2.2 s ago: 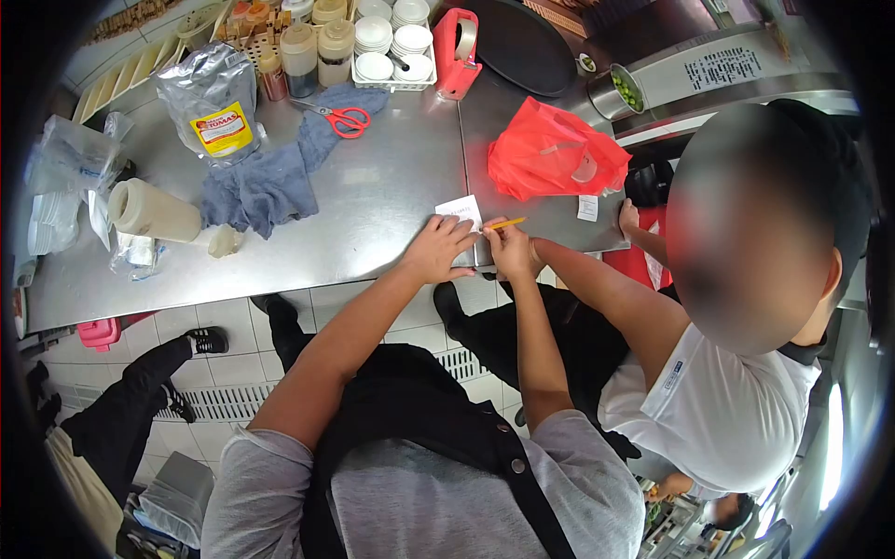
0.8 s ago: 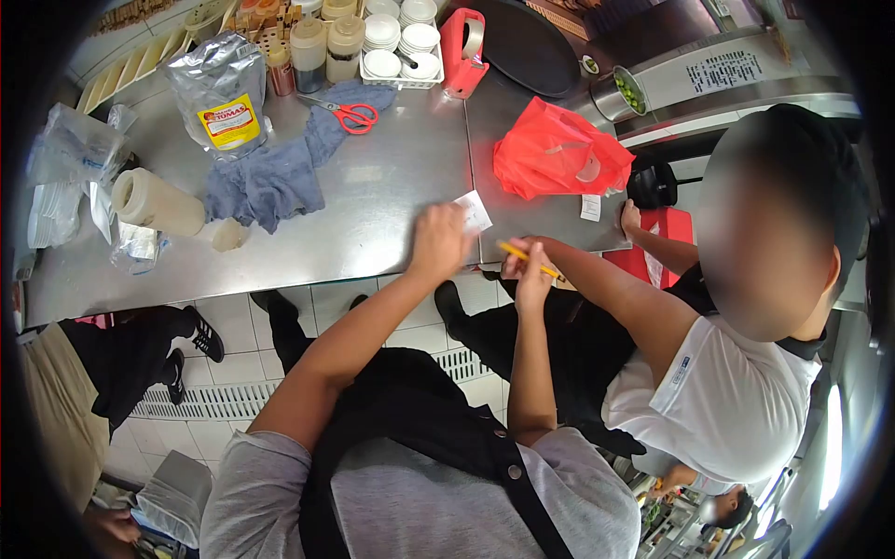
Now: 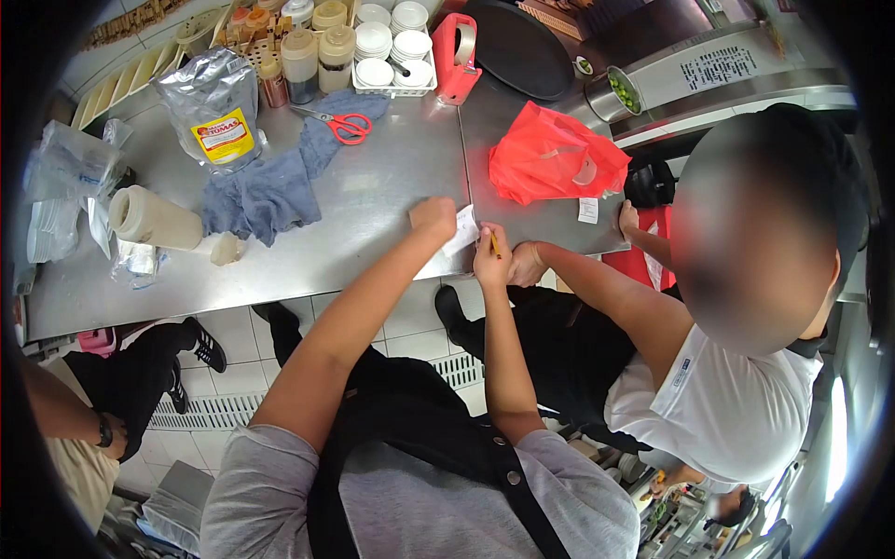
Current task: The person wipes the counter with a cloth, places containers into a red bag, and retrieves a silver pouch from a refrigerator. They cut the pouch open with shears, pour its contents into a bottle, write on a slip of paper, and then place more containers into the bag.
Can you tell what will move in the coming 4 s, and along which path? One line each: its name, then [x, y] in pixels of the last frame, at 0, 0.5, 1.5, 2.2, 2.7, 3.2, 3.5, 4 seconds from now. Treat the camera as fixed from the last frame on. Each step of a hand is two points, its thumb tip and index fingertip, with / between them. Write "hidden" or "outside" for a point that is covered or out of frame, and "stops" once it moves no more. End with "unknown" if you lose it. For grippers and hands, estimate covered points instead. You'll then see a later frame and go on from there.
small white paper slip: [460, 231] [447, 208] [448, 209] [442, 211] hidden hidden hidden hidden
yellow pen: [494, 242] [506, 223] [508, 229] [488, 224] stops
left hand: [449, 229]/[441, 205] [457, 249]/[462, 225] [457, 249]/[462, 224] [434, 273]/[436, 234] unknown
right hand: [487, 223]/[484, 220] [480, 202]/[483, 217] [482, 206]/[488, 224] [452, 208]/[466, 227] stops

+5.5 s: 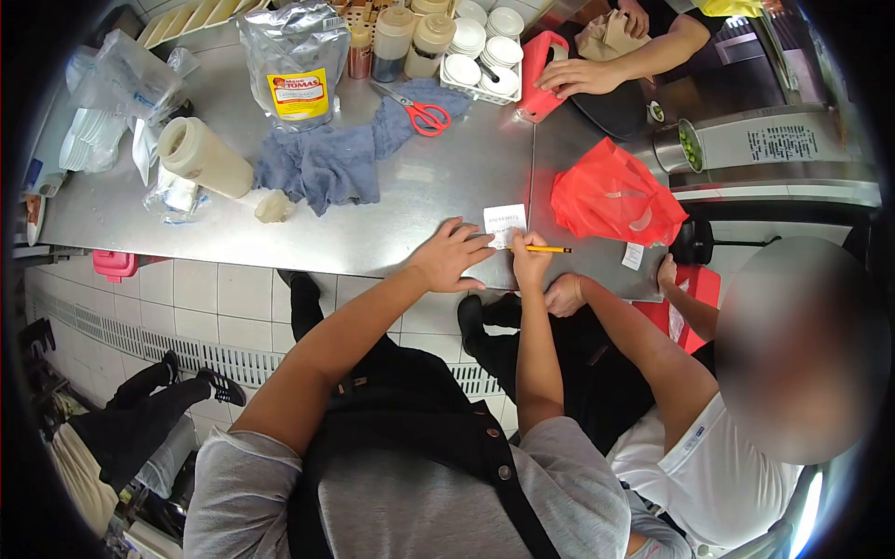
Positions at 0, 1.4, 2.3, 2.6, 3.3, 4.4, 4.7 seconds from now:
small white paper slip: [505, 225] [505, 225] [506, 223] [505, 223] [510, 227] [658, 255] [753, 228]
yellow pen: [541, 249] [543, 249] [550, 251] [549, 249] [465, 117] stops
left hand: [483, 284]/[492, 246] [482, 284]/[492, 245] [482, 284]/[494, 245] [482, 282]/[492, 244] [482, 284]/[496, 247] [360, 239]/[369, 231] [391, 257]/[399, 249]
right hand: [515, 227]/[522, 246] [522, 227]/[528, 248] [526, 228]/[532, 247] [527, 228]/[532, 247] [516, 182]/[529, 184] [662, 268]/[670, 259] [661, 232]/[663, 229]

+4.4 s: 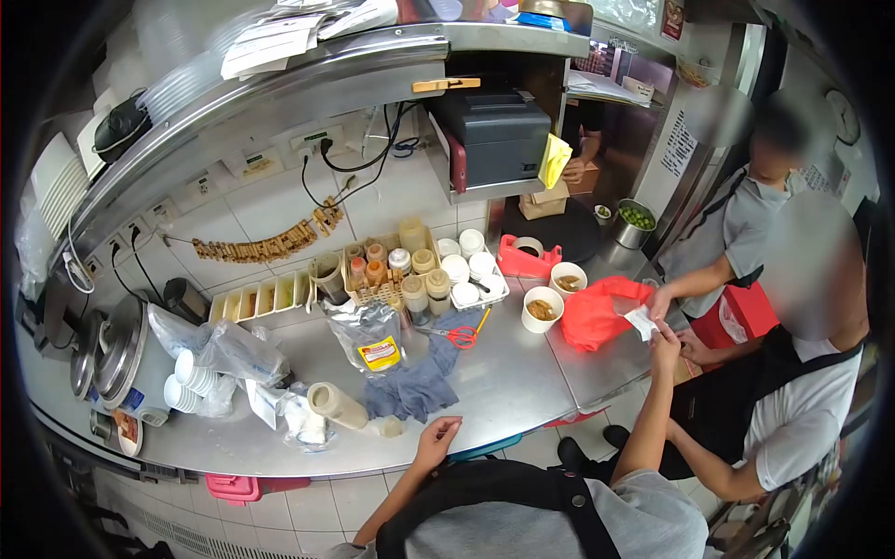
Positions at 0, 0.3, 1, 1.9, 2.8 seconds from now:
small white paper slip: [642, 321] [688, 242] hidden hidden hidden
white paper bowl of food: [568, 279] [568, 279] [568, 279] [533, 314] [504, 329]
left hand: [457, 422]/[460, 417] [480, 425]/[482, 419] [460, 459]/[459, 452] [417, 457]/[415, 445] [120, 53]/[115, 49]
right hand: [652, 326]/[655, 315] [634, 307]/[636, 303] [543, 297]/[544, 299] [520, 328]/[521, 321] [495, 349]/[501, 341]

